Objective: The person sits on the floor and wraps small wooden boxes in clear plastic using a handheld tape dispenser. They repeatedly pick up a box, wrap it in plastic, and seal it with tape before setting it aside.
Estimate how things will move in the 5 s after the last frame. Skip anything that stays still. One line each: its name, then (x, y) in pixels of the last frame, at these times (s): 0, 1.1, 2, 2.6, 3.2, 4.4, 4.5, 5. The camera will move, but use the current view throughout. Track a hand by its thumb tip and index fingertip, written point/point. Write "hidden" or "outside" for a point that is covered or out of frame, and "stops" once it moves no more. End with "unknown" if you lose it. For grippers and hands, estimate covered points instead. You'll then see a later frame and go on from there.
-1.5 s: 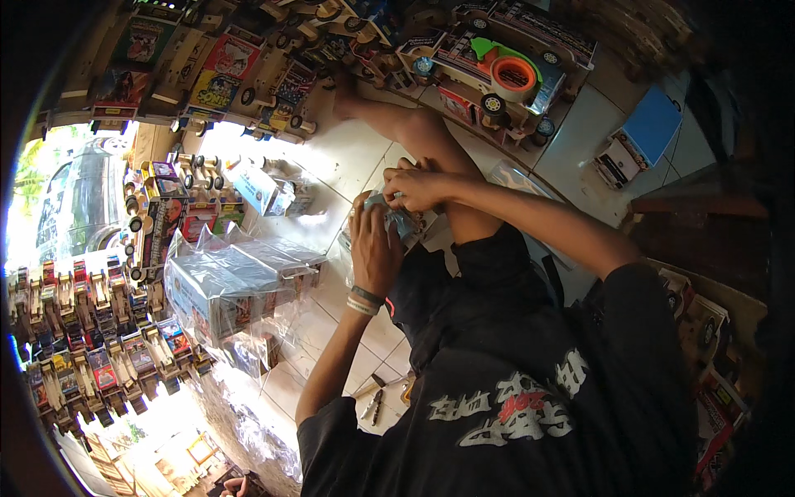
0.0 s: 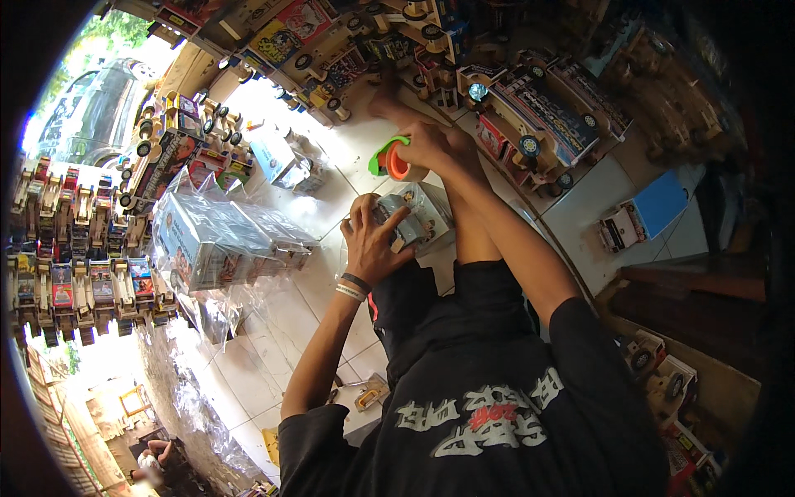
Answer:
green and orange tape dispenser: (397, 159) (455, 223) (466, 272) (555, 169) (560, 116) stops
light blue wooden toy truck in plastic: (410, 219) (411, 221) (413, 218) (396, 223) (414, 214) (307, 165) (266, 155) (249, 163)
left hand: (410, 251)/(406, 211) (415, 246)/(411, 207) (411, 250)/(428, 235) (399, 257)/(427, 239) (426, 245)/(405, 199) (263, 172)/(242, 194) (235, 190)/(236, 205) (262, 179)/(273, 169)
right hand: (399, 149)/(394, 141) (473, 218)/(457, 194) (481, 269)/(468, 245) (570, 178)/(566, 154) (564, 115)/(582, 115) (463, 177)/(457, 169) (459, 178)/(453, 175) (435, 190)/(429, 190)

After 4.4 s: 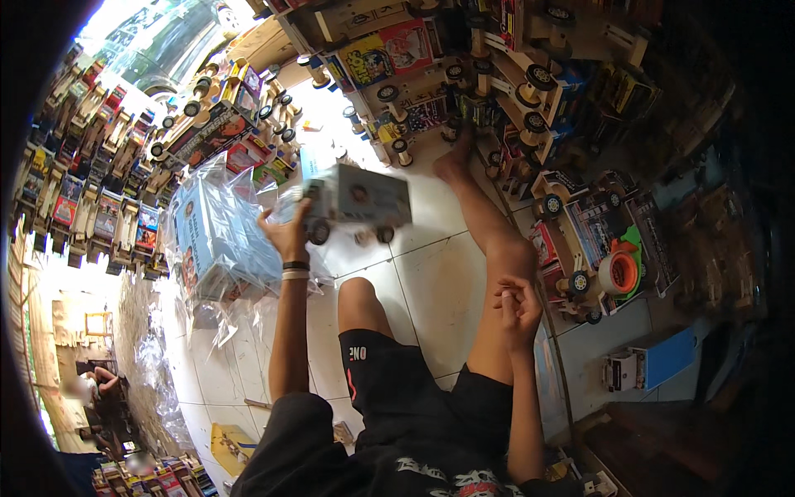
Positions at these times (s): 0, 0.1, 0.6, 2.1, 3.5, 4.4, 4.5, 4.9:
light blue wooden toy truck in plastic: (352, 203) (313, 172) (293, 169) hidden (286, 173) stops
light blue wooden toy truck in plastic: (221, 262) (221, 262) (221, 262) (341, 327) (365, 269) (393, 349) (353, 350) (376, 335)
left hand: (305, 197)/(275, 207) (269, 200)/(265, 213) (300, 192)/(315, 185) (176, 132)/(165, 150) (213, 299)/(203, 301) (393, 430)/(385, 430) (369, 421)/(365, 420) (325, 229)/(330, 220)
right hand: (505, 290)/(503, 279) (501, 289)/(496, 282) (473, 291)/(467, 288) (267, 294)/(305, 185) (506, 120)/(500, 137) (369, 299)/(360, 294) (384, 402)/(383, 397) (384, 470)/(398, 462)

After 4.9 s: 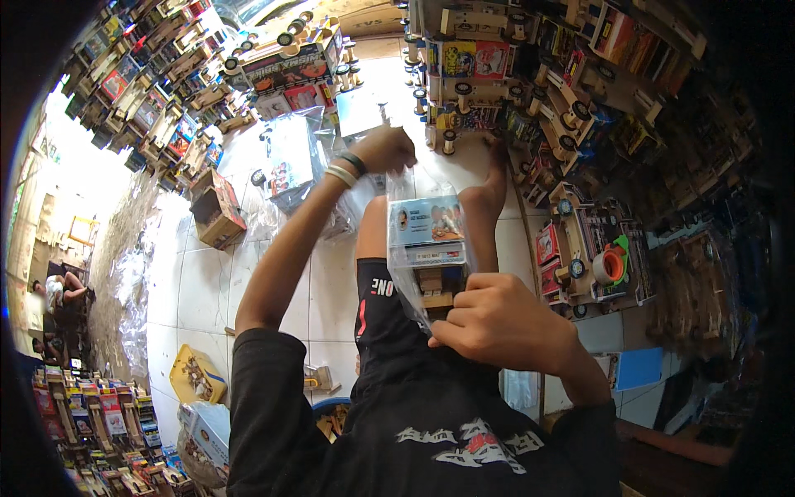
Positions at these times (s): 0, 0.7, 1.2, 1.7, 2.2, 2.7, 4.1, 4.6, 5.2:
green and orange tape dispenser: (611, 263) (611, 263) (611, 263) (463, 197) (495, 230) (450, 175) (523, 239) (577, 229) hidden
light blue wooden toy truck in plastic: (429, 246) (423, 270) (434, 267) (438, 265) (440, 262) (448, 260) (430, 258) (434, 273) (444, 252)
left hand: (404, 158)/(407, 155) (425, 222)/(428, 214) (436, 232)/(441, 221) (456, 227)/(476, 193) (464, 226)/(485, 196) (458, 193)/(475, 185) (460, 273)/(469, 266) (476, 253)/(463, 245) (414, 242)/(405, 215)
right hand: (435, 343)/(453, 333) (423, 267)/(418, 256) (633, 260)/(633, 259) (483, 210)/(476, 192) (518, 247)/(492, 239) (444, 187)/(418, 175) (532, 261)/(524, 247) (594, 229)/(585, 216) (614, 237)/(623, 227)

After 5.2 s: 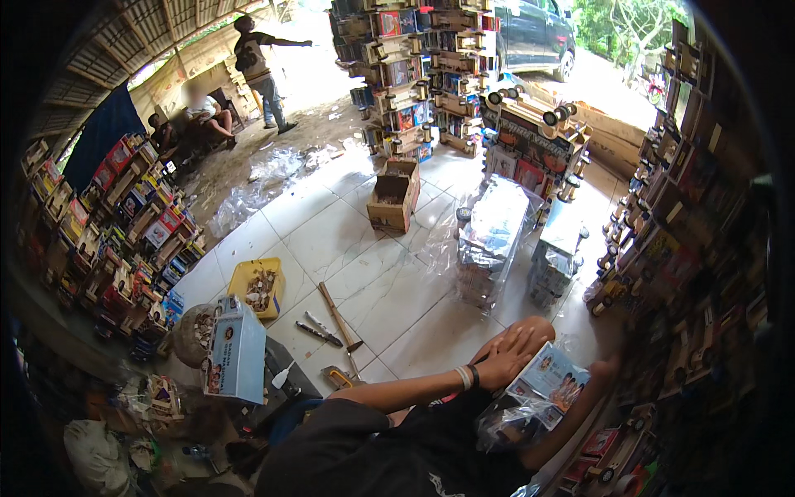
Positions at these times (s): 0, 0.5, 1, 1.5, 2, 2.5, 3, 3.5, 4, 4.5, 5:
light blue wooden toy truck in plastic: (540, 390) (540, 392) (539, 393) (544, 393) (581, 389) (536, 371) (533, 373) (541, 376) (542, 374) stops
left hand: (529, 365)/(540, 340) (501, 396)/(526, 374) (479, 450)/(488, 442) (517, 464)/(522, 455) (489, 435)/(483, 397) (489, 326)/(482, 324) (486, 344)/(500, 321) (539, 351)/(528, 348) (543, 354)/(530, 350) (535, 359)/(525, 358) (536, 371)/(540, 367)
right hand: (646, 471)/(658, 468) (635, 467)/(646, 462) (589, 428)/(593, 418) (491, 447)/(500, 420) (635, 391)/(625, 399) (618, 376)/(606, 382) (605, 385)/(618, 390) (604, 396)/(605, 392) (547, 366)/(548, 365) (547, 361)/(548, 360) (537, 369)/(539, 368)

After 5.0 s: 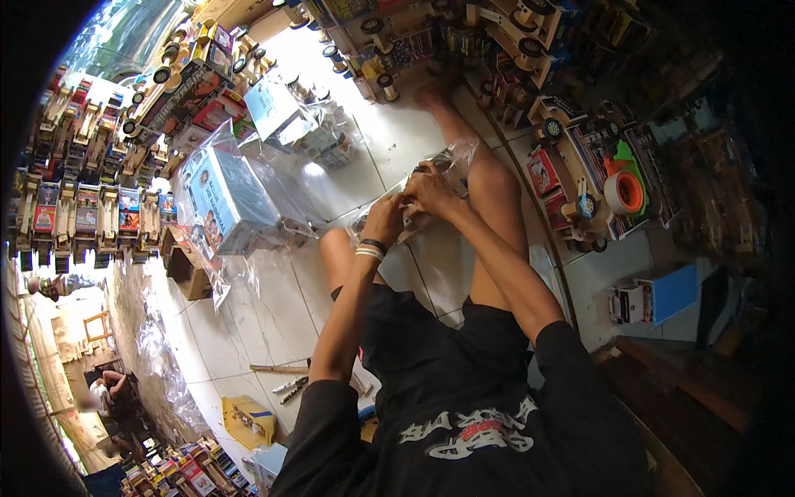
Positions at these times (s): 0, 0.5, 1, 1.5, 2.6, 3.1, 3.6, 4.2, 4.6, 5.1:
green and orange tape dispenser: (625, 188) (625, 188) (622, 180) (458, 136) (387, 181) (422, 225) (440, 252) (440, 253) (438, 251) (429, 252)
left hand: (408, 208)/(407, 200) (397, 203)/(395, 206) (404, 196)/(402, 201) (405, 195)/(400, 201) (404, 198)/(395, 198) (401, 199)/(394, 194) (402, 198)/(391, 192) (400, 198)/(392, 192) (412, 223)/(424, 198) (400, 241)/(421, 225)
right hand: (409, 202)/(410, 199) (560, 146)/(557, 129) (622, 180)/(637, 182) (474, 127)/(463, 114) (393, 182)/(391, 169) (430, 238)/(421, 216) (448, 273)/(437, 248) (447, 271)/(439, 253) (445, 268)/(435, 244) (444, 258)/(440, 244)

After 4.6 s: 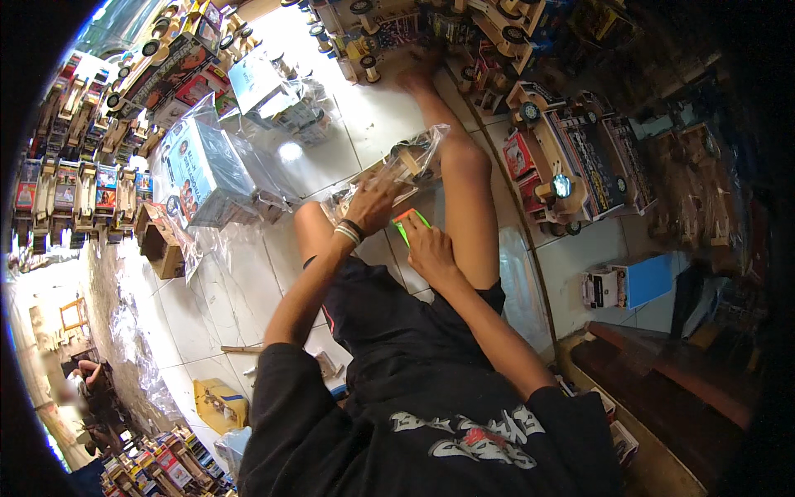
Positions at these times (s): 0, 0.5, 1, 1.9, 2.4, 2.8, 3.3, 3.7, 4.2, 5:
green and orange tape dispenser: (411, 227) (402, 227) (598, 168) (608, 170) stops
light blue wooden toy truck in plastic: (386, 185) (379, 183) (392, 168) (365, 227) (401, 227) (408, 230) (406, 226) (379, 220) (372, 218) (386, 224)
left hand: (386, 200)/(399, 176) (374, 220)/(395, 204) (399, 197)/(384, 134) (395, 312)/(341, 273) (394, 381)/(365, 372) (407, 402)/(400, 402) (394, 456)/(372, 368) (376, 382)/(349, 367) (372, 368)/(384, 368) (394, 403)/(409, 377)
right hand: (417, 244)/(408, 220) (417, 234)/(413, 220) (603, 172)/(617, 169) (436, 192)/(428, 165) (456, 325)/(450, 236) (418, 397)/(381, 343) (392, 362)/(394, 359) (385, 377)/(378, 334) (356, 355)/(338, 317) (356, 361)/(358, 339)

